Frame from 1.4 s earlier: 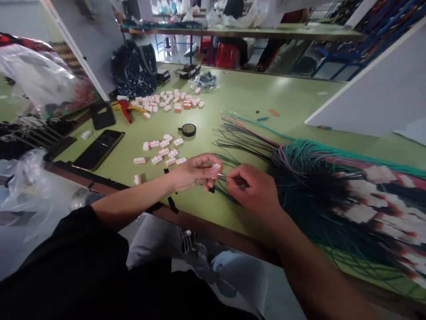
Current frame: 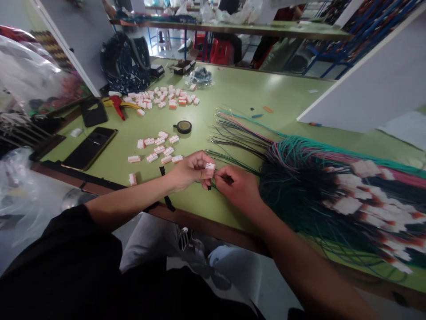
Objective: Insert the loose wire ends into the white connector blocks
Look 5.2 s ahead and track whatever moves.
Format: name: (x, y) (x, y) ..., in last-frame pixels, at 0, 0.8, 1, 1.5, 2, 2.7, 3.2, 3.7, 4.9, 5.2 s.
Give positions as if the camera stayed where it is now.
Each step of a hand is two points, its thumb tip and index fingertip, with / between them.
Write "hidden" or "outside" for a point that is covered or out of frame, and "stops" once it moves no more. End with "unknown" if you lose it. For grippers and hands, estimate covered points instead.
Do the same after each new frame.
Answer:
white connector block: (210, 166) (201, 186) (202, 184) (208, 166) (208, 165) (209, 173) (207, 182) (208, 184) (208, 165) (209, 164)
dark green wire: (222, 177) (221, 201) (221, 201) hidden hidden hidden hidden hidden hidden hidden
dark green wire: hidden (226, 162) (219, 160) (226, 175) (224, 175) (220, 181) (224, 190) (225, 192) hidden hidden
dark green wire: hidden hidden hidden hidden hidden hidden hidden (232, 163) (226, 174) (226, 176)
left hand: (219, 173)/(211, 165) (204, 195)/(204, 190) (206, 191)/(207, 185) (210, 175)/(213, 165) (211, 173)/(213, 165) (216, 176)/(214, 175) (210, 192)/(212, 183) (212, 192)/(213, 185) (216, 174)/(212, 163) (216, 173)/(212, 163)
right hand: (218, 175)/(217, 181) (231, 169)/(227, 168) (223, 168)/(219, 166) (225, 173)/(221, 178) (224, 174)/(221, 179) (218, 178)/(217, 185) (246, 157)/(241, 161) (246, 160)/(243, 162) (223, 172)/(223, 179) (223, 172)/(222, 179)

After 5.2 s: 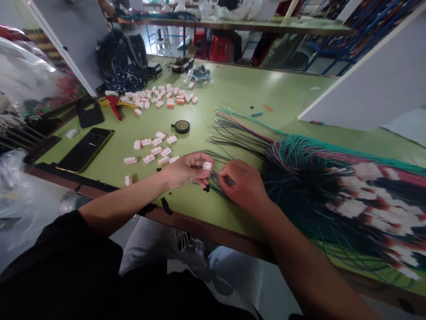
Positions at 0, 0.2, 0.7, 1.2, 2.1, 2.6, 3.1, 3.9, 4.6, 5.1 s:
white connector block: (207, 165) (209, 167) (208, 168) (208, 171) (210, 176) (209, 177) (213, 167) (220, 161) stops
black wire: hidden hidden hidden hidden (234, 140) (237, 142) (232, 130) (237, 167) (235, 171) (235, 169)
left hand: (214, 175)/(210, 164) (214, 176)/(212, 167) (214, 177)/(212, 170) (214, 179)/(210, 173) (215, 186)/(212, 177) (215, 186)/(212, 178) (222, 175)/(217, 166) (225, 168)/(224, 158) (227, 171)/(223, 163) (229, 171)/(223, 162)
right hand: (221, 173)/(221, 181) (219, 175)/(217, 181) (216, 175)/(214, 181) (214, 176)/(215, 184) (246, 141)/(243, 142) (252, 144)/(249, 146) (241, 140)/(233, 137) (239, 166)/(236, 171) (227, 169)/(226, 176) (227, 168)/(226, 175)

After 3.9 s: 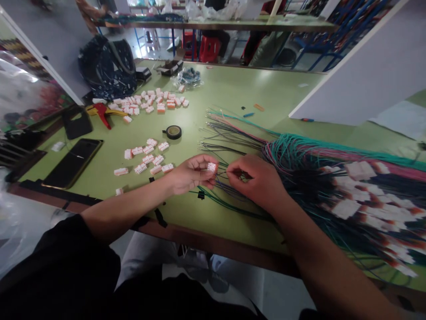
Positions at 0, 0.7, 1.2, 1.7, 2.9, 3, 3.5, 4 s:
black wire: hidden hidden hidden (232, 131) (228, 164) stops
right hand: (231, 172)/(228, 177) (219, 175)/(219, 182) (219, 173)/(219, 180) (240, 133)/(240, 133) (223, 163)/(222, 167) (224, 163)/(223, 167) (221, 163)/(222, 168) (217, 165)/(216, 170)

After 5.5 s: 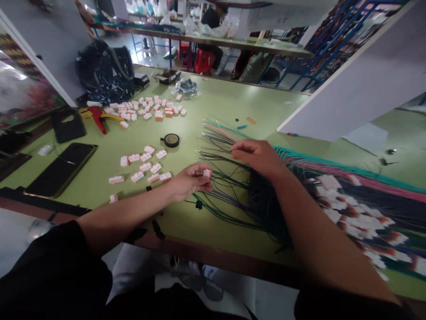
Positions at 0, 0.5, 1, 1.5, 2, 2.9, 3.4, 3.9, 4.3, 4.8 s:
white connector block: (207, 173) (206, 174) (207, 173) (206, 173) (206, 174) (208, 176) (209, 176) (212, 187) (213, 191) (222, 195)
dark grey wire: (226, 148) (224, 170) (224, 172) (221, 174) (221, 172) (221, 175) (225, 173) hidden hidden hidden
pink wire: hidden hidden hidden hidden hidden (222, 133) (230, 125) (233, 118) (236, 112) (242, 118)
left hand: (212, 180)/(210, 170) (209, 179)/(209, 169) (209, 179)/(209, 169) (211, 179)/(208, 171) (212, 180)/(210, 171) (212, 181)/(211, 173) (216, 180)/(212, 173) (213, 191)/(216, 185) (214, 194)/(219, 188) (216, 201)/(223, 196)
right hand: (232, 152)/(229, 151) (220, 171)/(218, 174) (220, 172)/(220, 176) (216, 173)/(216, 179) (214, 173)/(213, 179) (212, 175)/(210, 180) (231, 128)/(230, 132) unknown

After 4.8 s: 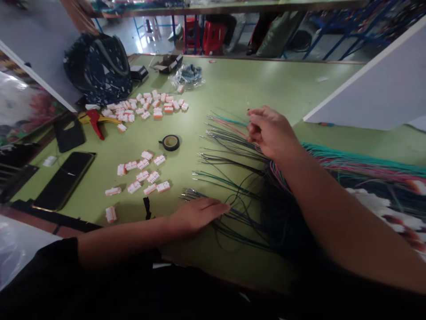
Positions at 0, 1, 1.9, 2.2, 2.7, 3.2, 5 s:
white connector block: (226, 208) (223, 159) (220, 162) (220, 162) (220, 162) (221, 162) (224, 168)
pink wire: (250, 116) (248, 128) (237, 160) (237, 159) (237, 159) (237, 158) (246, 166)
left hand: (219, 215)/(228, 208) (224, 166)/(232, 154) (225, 167)/(225, 157) (226, 166)/(224, 157) (225, 166)/(225, 157) (225, 166)/(225, 157) (235, 172)/(230, 165)
right hand: (245, 118)/(248, 116) (244, 126)/(244, 125) (234, 157)/(236, 163) (234, 158)/(236, 163) (235, 158)/(236, 164) (236, 157)/(238, 163) (256, 126)/(254, 129)

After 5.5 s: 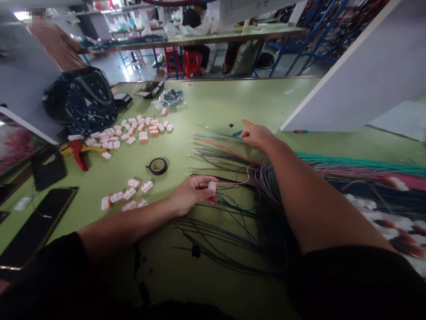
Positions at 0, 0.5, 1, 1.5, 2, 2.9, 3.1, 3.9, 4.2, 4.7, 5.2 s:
teal wire: (226, 134) (225, 134) (225, 134) (223, 134) (222, 134) (222, 134) (222, 136) (227, 126) (230, 124) (233, 121) (239, 113)
right hand: (245, 139)/(241, 141) (243, 140)/(239, 142) (244, 140)/(240, 140) (239, 141)/(235, 143) (236, 142)/(232, 143) (233, 143)/(229, 144) (235, 145)/(229, 147) (245, 130)/(242, 130) (245, 128)/(242, 129) (242, 126)/(242, 128) (250, 119)/(246, 118)

